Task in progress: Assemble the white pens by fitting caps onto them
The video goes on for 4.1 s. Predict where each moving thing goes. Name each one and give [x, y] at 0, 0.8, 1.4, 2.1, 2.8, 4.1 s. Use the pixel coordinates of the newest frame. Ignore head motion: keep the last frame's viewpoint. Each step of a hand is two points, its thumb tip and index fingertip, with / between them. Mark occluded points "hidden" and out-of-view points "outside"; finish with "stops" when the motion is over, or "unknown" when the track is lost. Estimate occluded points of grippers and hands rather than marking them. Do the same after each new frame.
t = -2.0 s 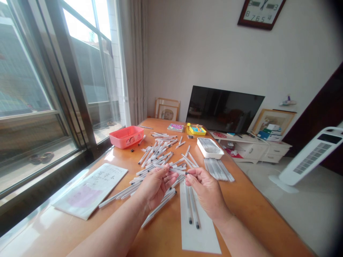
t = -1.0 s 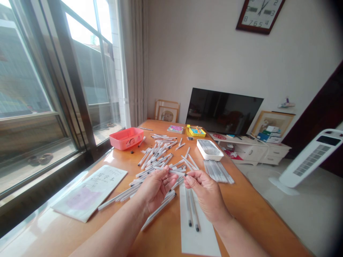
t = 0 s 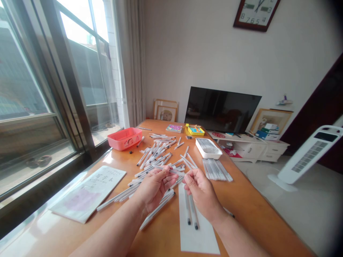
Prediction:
left hand: [170, 168]/[171, 169] [170, 168]/[172, 168] [172, 170]/[175, 168] [172, 169]/[175, 168] [170, 167]/[175, 169] [147, 159]/[147, 156]
right hand: [188, 175]/[187, 179] [191, 172]/[188, 184] [193, 171]/[189, 185] [193, 171]/[189, 183] [191, 173]/[188, 185] [196, 170]/[192, 175]

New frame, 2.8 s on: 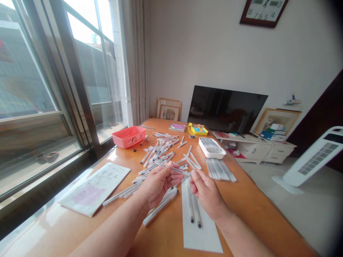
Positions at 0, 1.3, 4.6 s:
white translucent pen: [181, 171] [183, 165] [194, 161]
left hand: [174, 165]/[179, 168] [151, 157]/[151, 154] unknown
right hand: [194, 171]/[192, 184] [199, 169]/[196, 173] [211, 164]/[206, 171]

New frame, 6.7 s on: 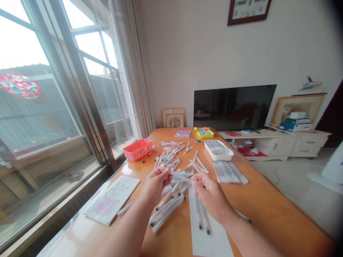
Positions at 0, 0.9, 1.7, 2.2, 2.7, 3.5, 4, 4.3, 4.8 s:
white translucent pen: [181, 177] [187, 180] [184, 176] [202, 167] [237, 166] [236, 169] [236, 169] [236, 170] [195, 174]
left hand: [171, 169]/[170, 172] [180, 172]/[178, 171] [170, 169]/[168, 167] [171, 168]/[168, 165] [170, 167]/[168, 168] [169, 167]/[166, 168] [168, 167]/[166, 168] [167, 166]/[166, 169] [184, 178]/[181, 164]
right hand: [193, 180]/[193, 185] [190, 185]/[188, 186] [199, 179]/[199, 186] [210, 174]/[210, 178] [244, 172]/[244, 177] [244, 175]/[244, 181] [240, 177]/[243, 182] [241, 176]/[245, 183] [214, 174]/[215, 175]

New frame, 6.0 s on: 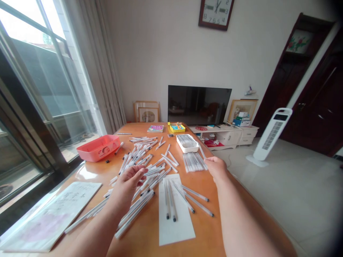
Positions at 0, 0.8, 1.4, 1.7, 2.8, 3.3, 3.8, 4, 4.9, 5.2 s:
white translucent pen: [202, 152] [203, 162] hidden hidden hidden hidden hidden hidden hidden hidden
left hand: [146, 169]/[146, 169] [146, 168]/[146, 171] [110, 161]/[111, 162] [93, 165]/[91, 166] unknown
right hand: [204, 160]/[204, 162] [208, 163]/[206, 164] [206, 163]/[206, 163] [206, 162]/[207, 160] [181, 166]/[180, 169] [180, 168]/[178, 170] [180, 167]/[178, 169] stops

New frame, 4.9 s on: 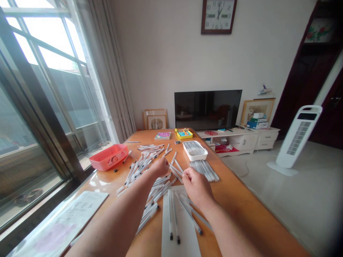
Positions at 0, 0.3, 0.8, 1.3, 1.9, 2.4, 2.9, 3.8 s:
thin black pen refill: hidden [166, 151] [166, 173] [169, 181] [176, 177] [177, 177] [172, 179] [168, 184]
right hand: [187, 176]/[184, 179] [186, 176]/[184, 179] [173, 182]/[172, 183] [181, 174]/[180, 175] [186, 173]/[186, 174] [187, 172]/[188, 174] [184, 172]/[184, 174] [179, 173]/[179, 179]

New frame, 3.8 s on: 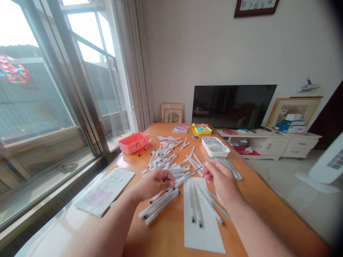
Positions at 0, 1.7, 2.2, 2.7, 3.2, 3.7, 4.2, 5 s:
white translucent pen barrel: [178, 182] [183, 168] [180, 171] [174, 174] [185, 167] [198, 164] [197, 167] [197, 168]
left hand: [176, 185]/[175, 186] [141, 169]/[142, 169] [143, 169]/[144, 168] [159, 162]/[158, 163] [164, 164]/[162, 165] [177, 173]/[178, 172] [181, 175]/[183, 179] [188, 180]/[189, 186]
right hand: [207, 162]/[205, 168] [189, 179]/[187, 179] [187, 181]/[185, 179] [184, 185]/[182, 187] [188, 177]/[186, 180] [195, 168]/[195, 173] [195, 168]/[195, 171] [194, 170]/[194, 176]

